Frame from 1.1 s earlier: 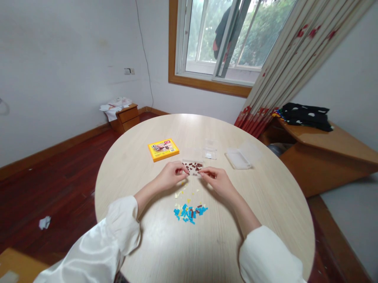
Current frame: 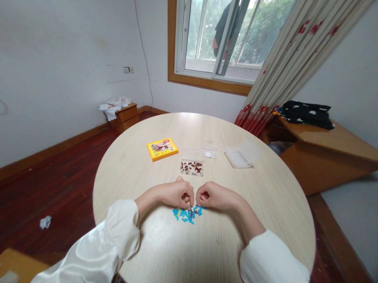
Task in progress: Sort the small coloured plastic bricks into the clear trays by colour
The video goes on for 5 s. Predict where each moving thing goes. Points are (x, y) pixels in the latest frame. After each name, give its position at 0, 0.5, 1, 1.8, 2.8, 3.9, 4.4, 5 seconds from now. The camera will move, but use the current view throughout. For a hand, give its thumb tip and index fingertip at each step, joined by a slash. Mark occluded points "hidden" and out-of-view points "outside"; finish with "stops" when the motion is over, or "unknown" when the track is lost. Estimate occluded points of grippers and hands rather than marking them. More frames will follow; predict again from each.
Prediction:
small brown brick: (197, 206) (197, 204) (196, 189) (192, 183) (197, 167) hidden hidden hidden
small brown brick: (196, 211) (196, 211) (196, 211) (196, 211) (196, 211) (196, 211) (199, 173) hidden
left hand: (189, 211)/(190, 210) (186, 209)/(190, 212) (187, 210)/(190, 212) (184, 167)/(186, 168) (192, 188)/(185, 191) (193, 195)/(183, 197) (191, 215)/(196, 218) (189, 216)/(192, 218)
right hand: (202, 206)/(200, 209) (204, 203)/(200, 207) (198, 185)/(196, 190) (196, 185)/(195, 189) (197, 167)/(195, 165) (202, 213)/(199, 215) (199, 174)/(200, 174) (200, 165)/(200, 161)

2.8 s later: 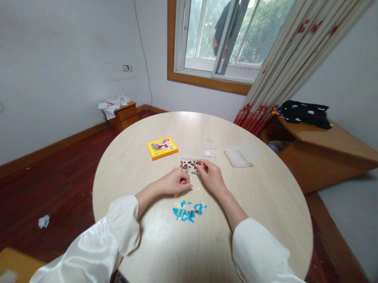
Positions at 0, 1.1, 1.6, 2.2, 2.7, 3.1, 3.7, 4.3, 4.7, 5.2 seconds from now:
small brown brick: (197, 211) (195, 209) (198, 172) hidden hidden hidden hidden hidden hidden hidden
small brown brick: (193, 214) (193, 214) (193, 214) (192, 213) (193, 211) (194, 204) (193, 199) (184, 163) hidden hidden
left hand: (191, 186)/(185, 189) (192, 194)/(183, 195) (190, 213)/(195, 216) (188, 214)/(191, 216) (187, 212)/(192, 215) (192, 206)/(193, 207) (193, 200)/(193, 202) (182, 165)/(183, 167) (185, 169)/(182, 151) (182, 173)/(186, 156)
right hand: (196, 166)/(195, 163) (202, 210)/(198, 213) (199, 172)/(200, 173) (200, 164)/(199, 159) (200, 164)/(199, 159) (201, 164)/(200, 159) (202, 164)/(199, 159) (203, 163)/(200, 160) (193, 170)/(213, 147) (193, 171)/(193, 158)

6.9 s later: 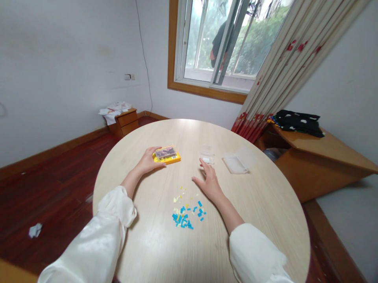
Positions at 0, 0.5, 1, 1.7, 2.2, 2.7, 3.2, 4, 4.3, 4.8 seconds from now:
clear lidded tray for brown bricks: (165, 153) (186, 166) (191, 168) (227, 191) (274, 192) (255, 170) (239, 162) stops
yellow toy brick box: (167, 157) (186, 172) (190, 171) (225, 196) (271, 195) (252, 173) (240, 164) (238, 163) stops
small clear tray with white label: (207, 158) (207, 158) (207, 158) (207, 158) (207, 158) (207, 158) (207, 158) (207, 158) (207, 158) (192, 155)
large empty clear lidded tray: (236, 164) (236, 164) (236, 164) (236, 164) (236, 164) (236, 164) (212, 161) (209, 161) (207, 156) (207, 156)
left hand: (165, 164)/(161, 149) (180, 180)/(184, 160) (181, 177)/(181, 158) (178, 174)/(182, 165) (179, 174)/(182, 167) (177, 168)/(179, 165) (173, 167)/(177, 163) (173, 167)/(176, 164) (174, 167)/(177, 164) (188, 165)/(190, 156)
right hand: (194, 178)/(200, 158) (191, 182)/(195, 160) (194, 181)/(192, 166) (231, 208)/(231, 191) (272, 203)/(282, 192) (249, 175)/(257, 166) (228, 167)/(232, 158) (222, 167)/(226, 157) (216, 166)/(218, 155) (210, 165)/(212, 158)

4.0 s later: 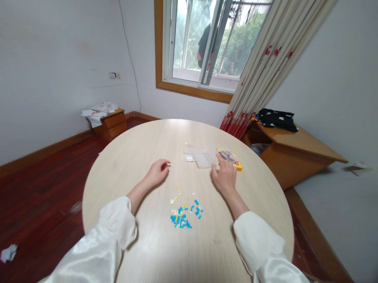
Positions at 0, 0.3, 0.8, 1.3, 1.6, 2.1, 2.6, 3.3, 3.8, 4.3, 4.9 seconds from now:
small clear tray with white label: (190, 156) (190, 156) (187, 154) (177, 171) (186, 176) stops
left hand: (168, 168)/(171, 165) (168, 168)/(171, 164) (182, 165)/(184, 156) (167, 177)/(170, 179) (175, 182)/(180, 183) (172, 170)/(169, 175) (175, 176)/(173, 179) (178, 191)/(178, 191) (178, 190)/(177, 193) (179, 188)/(170, 190) (178, 188)/(176, 191)
right hand: (215, 164)/(218, 155) (209, 164)/(211, 153) (204, 163)/(205, 156) (199, 176)/(193, 170) (201, 183)/(198, 184) (198, 187)/(194, 188) (193, 194)/(189, 196) (190, 197)/(189, 201) (192, 186)/(191, 188) (193, 173)/(191, 174) (194, 173)/(191, 166)

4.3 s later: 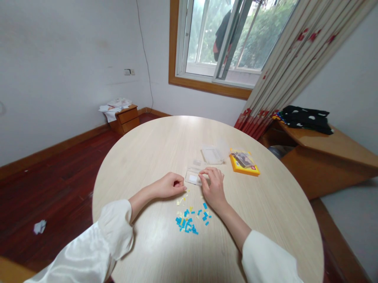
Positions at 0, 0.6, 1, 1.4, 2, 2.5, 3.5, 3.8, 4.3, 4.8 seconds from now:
small bright yellow brick: (191, 208) (191, 208) (191, 208) (191, 208) (191, 208) (191, 208) (191, 209) (191, 209) (193, 203) (197, 183)
small pale yellow brick: hidden hidden (185, 190) (184, 189) (182, 169) hidden hidden hidden hidden hidden
left hand: (187, 189)/(177, 190) (186, 189)/(183, 191) (185, 189)/(185, 189) (183, 191)/(185, 192) (182, 171)/(183, 169) (192, 177)/(191, 160) (186, 191)/(182, 193) (187, 192)/(183, 195) (186, 193)/(184, 195) (182, 201)/(186, 200)
right hand: (202, 175)/(200, 175) (203, 174)/(200, 167) (204, 174)/(203, 161) (193, 185)/(190, 185) (198, 180)/(194, 180) (210, 173)/(207, 165) (192, 210)/(189, 213) (194, 209)/(189, 213) (194, 199)/(192, 204) (200, 185)/(196, 185)

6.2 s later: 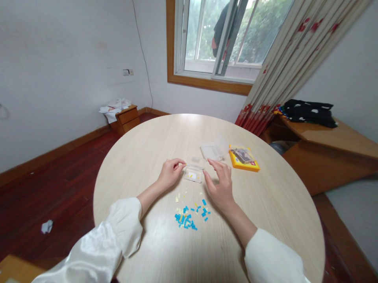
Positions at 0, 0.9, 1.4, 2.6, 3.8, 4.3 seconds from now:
left hand: (185, 165)/(186, 167) (186, 161)/(189, 159) (178, 157)/(170, 167) (183, 174)/(188, 172) (185, 178)/(189, 181) (185, 179)/(190, 177)
right hand: (207, 172)/(207, 159) (206, 172)/(205, 161) (196, 183)/(191, 183) (196, 176)/(189, 175) (195, 174)/(194, 176) (194, 192)/(190, 195)

